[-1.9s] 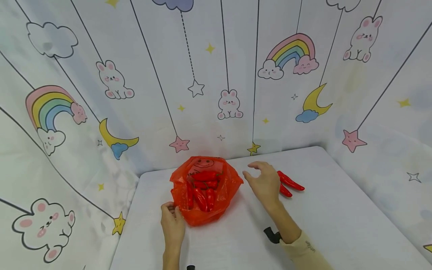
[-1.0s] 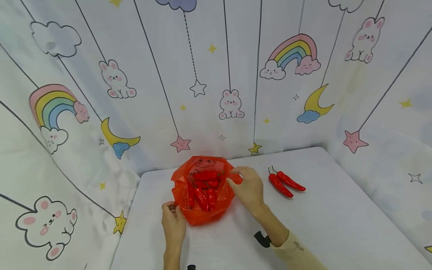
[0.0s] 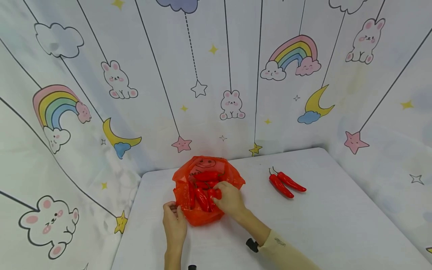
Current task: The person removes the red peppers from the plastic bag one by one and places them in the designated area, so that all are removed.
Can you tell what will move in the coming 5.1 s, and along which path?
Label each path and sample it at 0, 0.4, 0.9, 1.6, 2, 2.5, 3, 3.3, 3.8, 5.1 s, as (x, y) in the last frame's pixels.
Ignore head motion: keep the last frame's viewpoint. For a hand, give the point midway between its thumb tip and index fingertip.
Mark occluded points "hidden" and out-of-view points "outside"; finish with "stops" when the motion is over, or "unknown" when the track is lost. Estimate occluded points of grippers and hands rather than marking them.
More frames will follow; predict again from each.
red chili pepper: (211, 199) (211, 199) (212, 199) (211, 197) (211, 196) (211, 194) (211, 191) (211, 190) (211, 187) (217, 177)
right hand: (215, 195) (212, 200) (213, 203) (213, 201) (213, 200) (213, 197) (211, 191) (210, 189) (211, 186) (217, 178)

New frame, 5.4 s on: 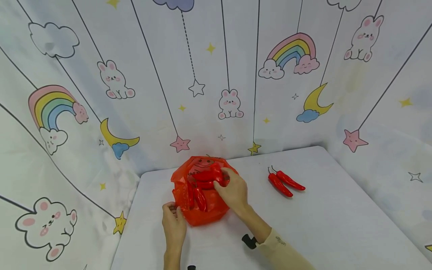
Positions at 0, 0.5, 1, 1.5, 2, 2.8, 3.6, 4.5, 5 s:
red chili pepper: (218, 175) (225, 171) (231, 170) (238, 171) (246, 171) (255, 174) (263, 179) (270, 183) (272, 185)
right hand: (219, 175) (226, 173) (232, 171) (238, 172) (247, 173) (256, 176) (264, 179) (273, 183) (275, 184)

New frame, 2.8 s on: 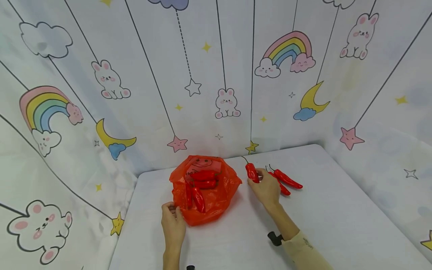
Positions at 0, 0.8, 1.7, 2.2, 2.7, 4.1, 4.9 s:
red chili pepper: (252, 173) (260, 178) (268, 182) (269, 184) (269, 185) (269, 189) (269, 189)
red chili pepper: (282, 188) (282, 188) (282, 188) (275, 176) (277, 177) hidden (282, 181)
right hand: (254, 176) (261, 178) (270, 182) (272, 183) (272, 185) (259, 170) (236, 167)

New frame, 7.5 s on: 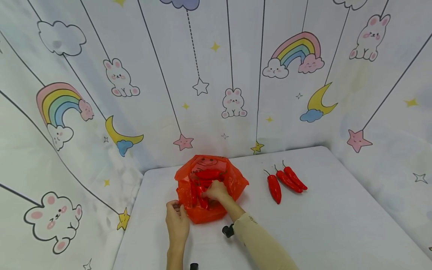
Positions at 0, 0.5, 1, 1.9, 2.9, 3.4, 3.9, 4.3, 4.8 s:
red chili pepper: (203, 199) (203, 197) (205, 196) (206, 188) (213, 174) (222, 169) (234, 167) (244, 168) (252, 171)
right hand: (205, 196) (205, 196) (207, 194) (207, 187) (215, 174) (225, 168) (237, 165) (245, 165) (255, 168)

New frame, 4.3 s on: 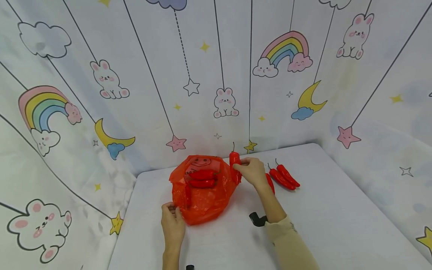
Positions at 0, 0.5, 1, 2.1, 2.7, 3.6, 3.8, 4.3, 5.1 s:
red chili pepper: (270, 184) (270, 184) (270, 184) (270, 184) (271, 176) (280, 182) stops
red chili pepper: (236, 167) (244, 170) (252, 178) (260, 185) (265, 182) (263, 188) stops
red chili pepper: (281, 179) (281, 179) (281, 179) (281, 179) (283, 175) (290, 179) (286, 176) stops
right hand: (238, 164) (248, 167) (255, 175) (263, 187) (270, 186) (267, 174) (261, 170) (238, 164) (219, 163)

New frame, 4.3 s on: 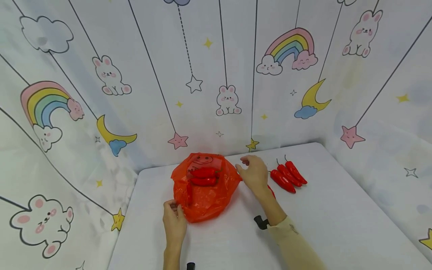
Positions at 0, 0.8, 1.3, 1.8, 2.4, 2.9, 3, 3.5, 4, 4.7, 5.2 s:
right hand: (241, 163) (221, 161) (212, 164) (211, 169) (212, 173) (212, 173) (212, 173) (211, 173) (212, 173) (213, 172) (213, 166)

